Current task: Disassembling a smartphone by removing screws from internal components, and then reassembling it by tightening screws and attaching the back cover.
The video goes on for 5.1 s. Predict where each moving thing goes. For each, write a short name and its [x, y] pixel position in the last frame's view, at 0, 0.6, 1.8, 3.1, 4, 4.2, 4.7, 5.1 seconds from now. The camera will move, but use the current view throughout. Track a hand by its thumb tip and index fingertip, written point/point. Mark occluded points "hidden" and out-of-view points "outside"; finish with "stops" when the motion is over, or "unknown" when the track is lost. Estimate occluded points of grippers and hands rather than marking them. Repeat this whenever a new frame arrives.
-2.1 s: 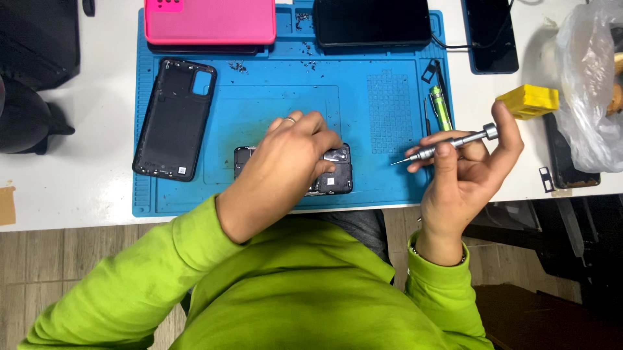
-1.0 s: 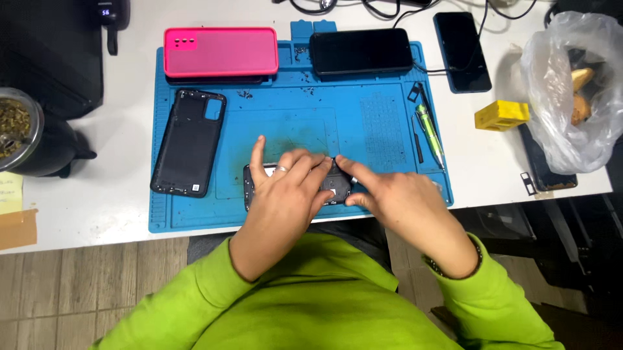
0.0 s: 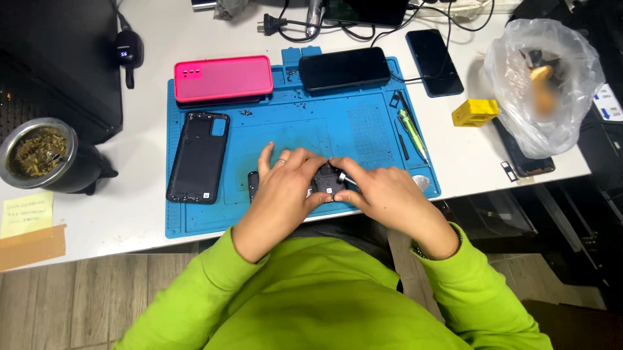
silver precision screwdriver: [347, 179] [345, 176] [386, 142] [357, 180] [395, 130] [386, 137] [360, 102] [355, 100]
left hand: [327, 199]/[322, 163] [325, 196]/[323, 162] [331, 201]/[321, 163] [326, 199]/[323, 164] [352, 226]/[333, 181] [331, 208]/[340, 183] [332, 204]/[337, 180] [330, 197]/[338, 178]
right hand: [340, 197]/[338, 168] [341, 196]/[341, 170] [362, 158]/[361, 128] [346, 195]/[336, 161] [383, 138]/[399, 98] [379, 149]/[390, 115] [354, 118]/[364, 68] [348, 114]/[360, 70]

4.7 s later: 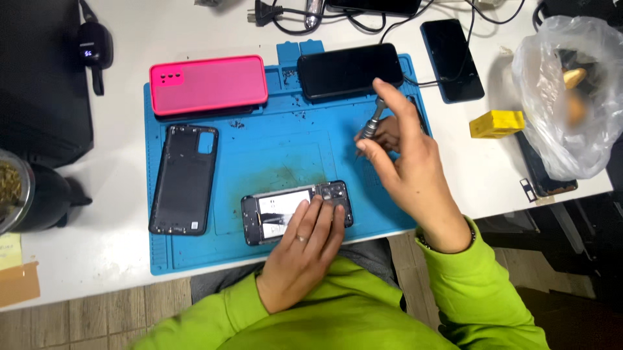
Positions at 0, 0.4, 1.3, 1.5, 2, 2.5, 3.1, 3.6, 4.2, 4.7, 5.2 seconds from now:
silver precision screwdriver: [371, 125] [364, 118] [357, 128] [353, 127] [359, 125] [361, 126] [365, 131] [360, 142] [375, 144] [376, 146] [384, 146]
left hand: [336, 239]/[342, 209] [335, 233]/[343, 206] [336, 225]/[341, 205] stops
right hand: [363, 143]/[378, 86] [356, 134]/[372, 84] [348, 145]/[366, 95] [345, 144]/[360, 95] [350, 141]/[370, 92] [351, 143]/[367, 93] [353, 147]/[380, 96] [343, 161]/[375, 106] [359, 155]/[395, 107] [360, 157]/[392, 111] [369, 152]/[406, 110]

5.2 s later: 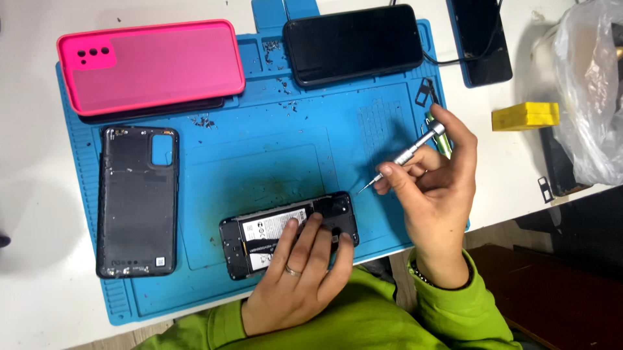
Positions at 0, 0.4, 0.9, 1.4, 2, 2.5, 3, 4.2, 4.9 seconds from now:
silver precision screwdriver: [402, 158] [397, 178] [392, 175] [399, 177] [392, 190] [376, 208] [367, 221] [362, 134] [353, 140]
left hand: [345, 259]/[346, 239] [338, 267]/[349, 233] [340, 262]/[343, 234] [338, 258]/[344, 232] [336, 270]/[344, 235] [336, 281]/[345, 245] [330, 279]/[344, 253] [325, 274]/[339, 251] [331, 266]/[341, 248]
right hand: [382, 165]/[434, 112] [377, 188]/[424, 129] [370, 187]/[414, 130] [375, 189]/[426, 134] [366, 202]/[425, 149] [351, 219]/[399, 182] [347, 226]/[365, 199] [333, 154]/[369, 97] [336, 152]/[368, 98]

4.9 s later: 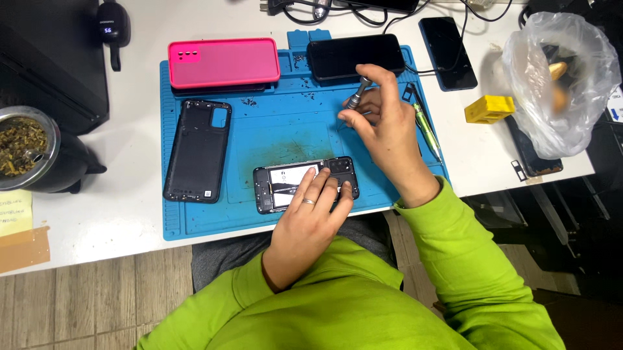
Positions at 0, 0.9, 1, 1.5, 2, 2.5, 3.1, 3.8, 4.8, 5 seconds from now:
silver precision screwdriver: [355, 99] [375, 102] [391, 107] [415, 105] [412, 105] [415, 119] [387, 146] [391, 146] [397, 145] [397, 145]
tiny screw: hidden [343, 133] [350, 138] [355, 141] [353, 142] [344, 150] hidden hidden hidden hidden
left hand: [341, 201]/[348, 187] [346, 211]/[348, 185] [364, 230]/[349, 183] [337, 136]/[363, 135] [345, 144]/[358, 139] [340, 150]/[341, 149] [322, 176]/[324, 176] [337, 174]/[337, 175] [353, 173]/[347, 185] [350, 174]/[346, 186]
right hand: [345, 113]/[363, 66] [356, 112]/[390, 70] [371, 118]/[411, 74] [394, 110]/[455, 65] [387, 110]/[451, 65] [388, 124]/[448, 85] [372, 156]/[408, 118] [380, 149]/[418, 112] [386, 148]/[424, 112] [386, 148]/[425, 112]

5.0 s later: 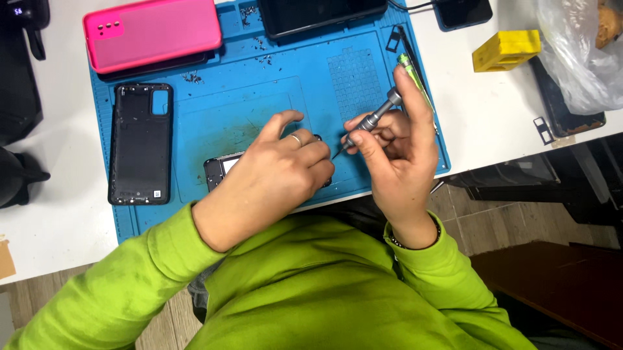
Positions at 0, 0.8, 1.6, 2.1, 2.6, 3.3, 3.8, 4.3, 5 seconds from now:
silver precision screwdriver: [368, 122] [368, 123] [347, 135] [349, 140] [346, 146] [336, 152] [338, 146] [325, 158] [338, 148]
left hand: [317, 160]/[313, 176] [319, 179]/[325, 174] [317, 195]/[320, 183] [325, 209]/[317, 185] [316, 208]/[313, 187] [318, 209]/[316, 188] [317, 207]/[313, 186] stops
right hand: [355, 127]/[402, 73] [355, 129]/[399, 73] [337, 144]/[361, 88] [334, 148]/[357, 98] [325, 164]/[354, 113] [333, 164]/[335, 119] [321, 161]/[352, 106] [324, 170]/[328, 123] [323, 160]/[346, 114]

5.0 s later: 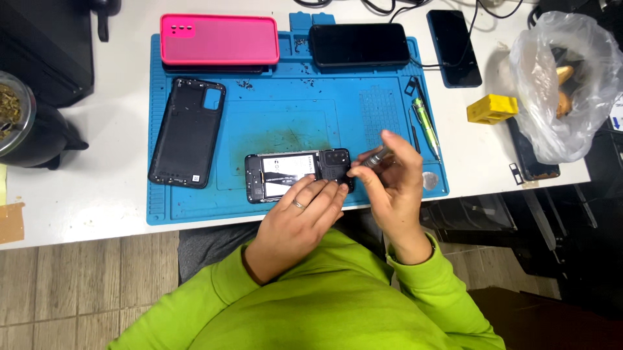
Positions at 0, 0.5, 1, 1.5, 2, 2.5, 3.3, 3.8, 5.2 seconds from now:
silver precision screwdriver: [374, 159] [432, 135] [431, 140] [429, 140] [427, 141] [427, 142] [512, 100] [471, 118] [428, 127]
left hand: [344, 207]/[343, 190] [336, 238]/[326, 191] [330, 224]/[317, 182] [335, 223]/[328, 186] [341, 187]/[326, 145] [338, 201]/[331, 155] [340, 199]/[334, 149] [322, 125]/[323, 124] [323, 145]/[326, 143]
right hand: [357, 169]/[387, 133] [425, 141]/[480, 109] [423, 146]/[477, 114] [421, 147]/[473, 113] [421, 149]/[468, 113] [419, 149]/[467, 113] [518, 99]/[552, 59] [471, 121]/[522, 87] [420, 128]/[470, 97]

